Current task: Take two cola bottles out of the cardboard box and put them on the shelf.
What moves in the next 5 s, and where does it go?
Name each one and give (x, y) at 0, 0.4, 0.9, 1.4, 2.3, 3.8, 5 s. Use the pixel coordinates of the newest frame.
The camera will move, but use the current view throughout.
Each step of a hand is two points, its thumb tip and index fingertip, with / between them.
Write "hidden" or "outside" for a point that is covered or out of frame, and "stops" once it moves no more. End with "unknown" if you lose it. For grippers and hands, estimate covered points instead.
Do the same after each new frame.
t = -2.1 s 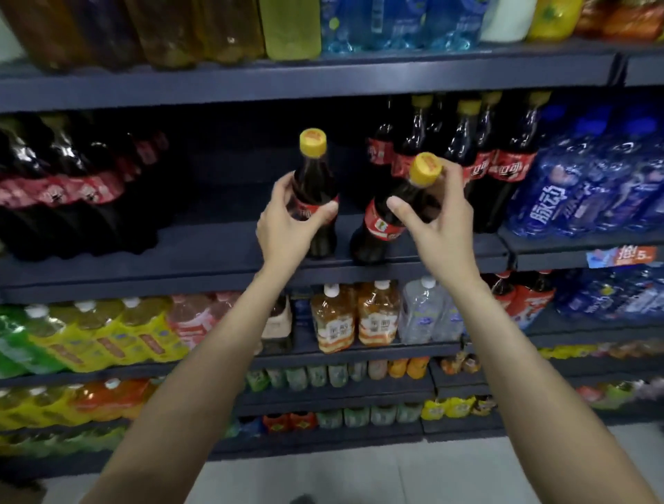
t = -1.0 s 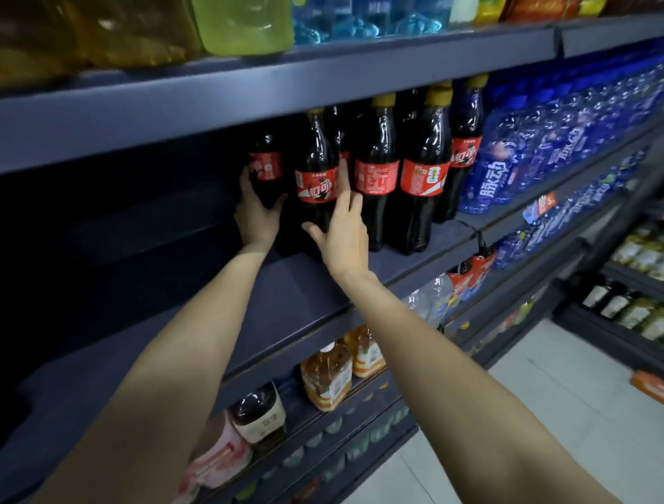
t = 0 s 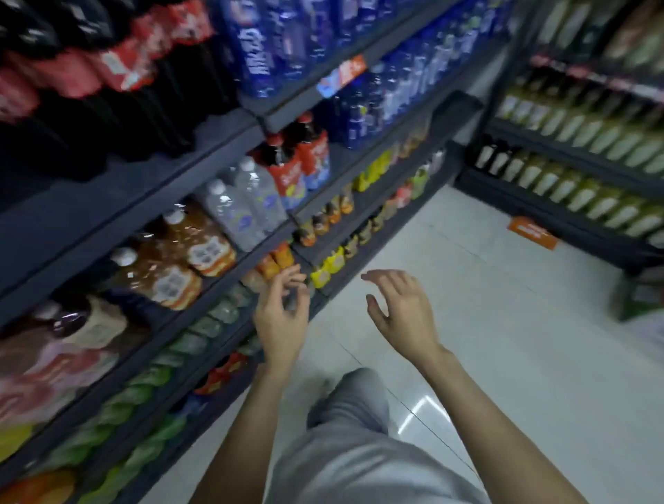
cola bottle with yellow cap: hidden hidden outside outside outside outside (54, 274)
cola bottle with yellow cap: hidden hidden outside outside outside outside (194, 141)
left hand: (299, 281)/(299, 270) (476, 310)/(476, 303) outside outside outside outside (114, 244)/outside
right hand: (371, 295)/(365, 280) (605, 362)/(610, 345) outside outside outside outside (168, 153)/(173, 110)

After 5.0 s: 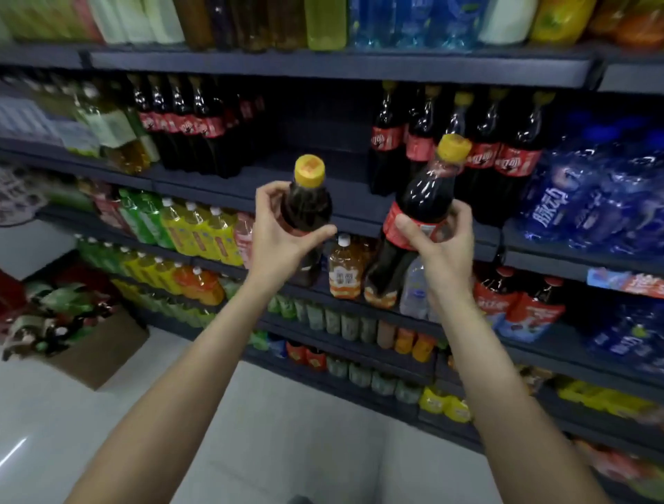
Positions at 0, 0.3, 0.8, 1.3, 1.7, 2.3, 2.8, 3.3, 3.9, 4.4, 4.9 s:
cola bottle with yellow cap: (305, 218) (307, 150) (336, 130) (360, 130) (363, 128) hidden hidden hidden hidden hidden hidden
cola bottle with yellow cap: (415, 222) (371, 157) (358, 144) (391, 146) stops
left hand: (332, 229)/(292, 194) (330, 156)/(303, 136) (349, 136)/(337, 109) (364, 156)/(354, 129) (366, 166)/(353, 138) (402, 311)/(412, 309) outside unknown
right hand: (395, 217)/(428, 201) (351, 158)/(390, 145) (340, 152)/(380, 134) (372, 180)/(409, 156) (368, 189)/(405, 164) (454, 401)/(463, 400) outside unknown

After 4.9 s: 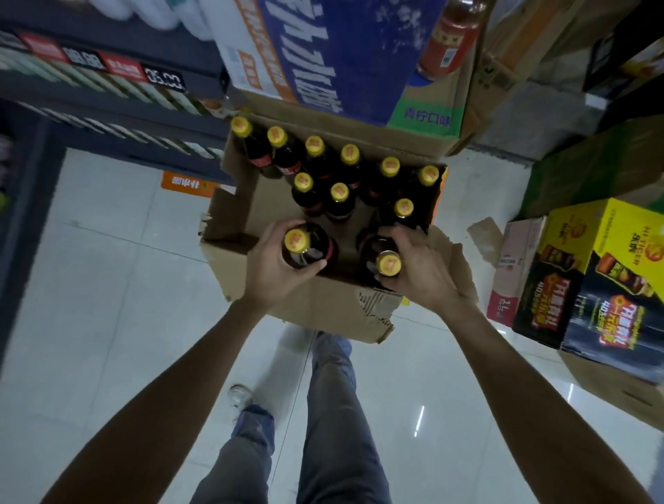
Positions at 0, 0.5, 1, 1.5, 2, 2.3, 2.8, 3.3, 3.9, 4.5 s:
cola bottle with yellow cap: (307, 245) outside hidden hidden hidden hidden hidden hidden hidden hidden
cola bottle with yellow cap: (381, 255) outside outside outside hidden hidden hidden hidden hidden hidden
left hand: (325, 259)/(304, 224) outside outside unknown
right hand: (377, 277)/(381, 234) outside outside unknown

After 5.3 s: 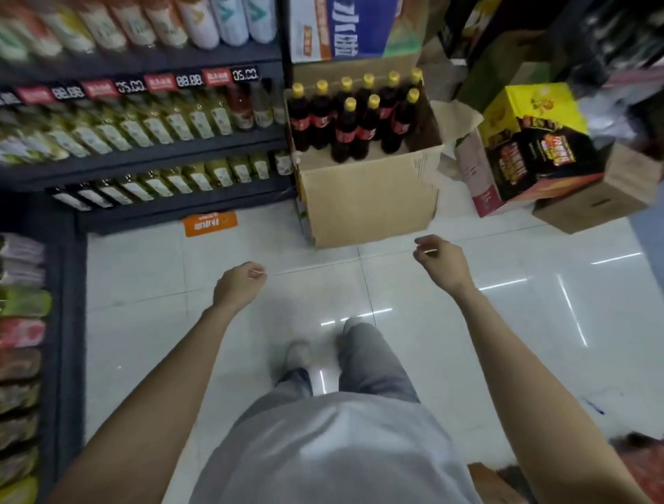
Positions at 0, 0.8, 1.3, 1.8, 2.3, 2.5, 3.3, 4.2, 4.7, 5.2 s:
cola bottle with yellow cap: (345, 130) (355, 106) (355, 67) (151, 391) hidden hidden hidden hidden hidden hidden
cola bottle with yellow cap: (366, 128) (372, 116) (394, 66) (278, 227) outside outside hidden hidden hidden hidden
left hand: (265, 273)/(265, 269) (359, 137)/(332, 125) (366, 105)/(335, 97) (212, 344)/(150, 333) outside unknown
right hand: (417, 252)/(415, 244) (366, 137)/(372, 116) (385, 100)/(391, 69) (267, 228)/(253, 211) outside outside unknown

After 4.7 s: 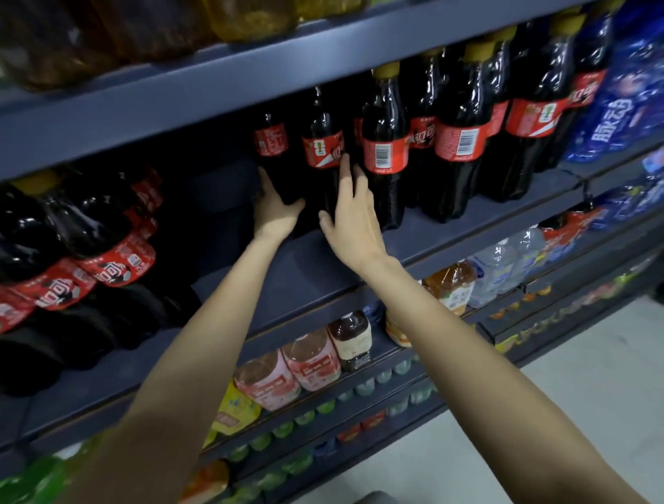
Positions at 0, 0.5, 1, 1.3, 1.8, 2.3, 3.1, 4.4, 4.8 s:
left hand: (302, 199)/(262, 167) (611, 382)/(601, 357) outside outside outside unknown
right hand: (324, 209)/(346, 152) outside outside outside unknown

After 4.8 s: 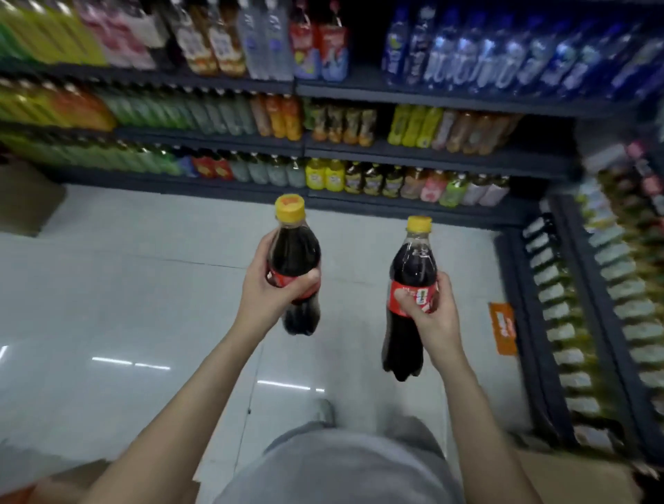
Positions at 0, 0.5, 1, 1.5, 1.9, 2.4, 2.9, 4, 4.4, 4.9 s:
cola bottle with yellow cap: (295, 267) (123, 95) outside outside outside outside outside hidden hidden hidden
cola bottle with yellow cap: (411, 298) (240, 88) outside outside outside outside outside hidden hidden hidden
left hand: (317, 273)/(298, 237) (138, 89)/(106, 68) outside outside outside outside outside (241, 113)/(249, 105) (322, 207)/(327, 211) (481, 299)/(481, 307)
right hand: (393, 295)/(411, 274) (226, 92)/(243, 73) outside outside outside outside outside (250, 156)/(268, 153) (307, 310)/(322, 325) (446, 422)/(449, 432)

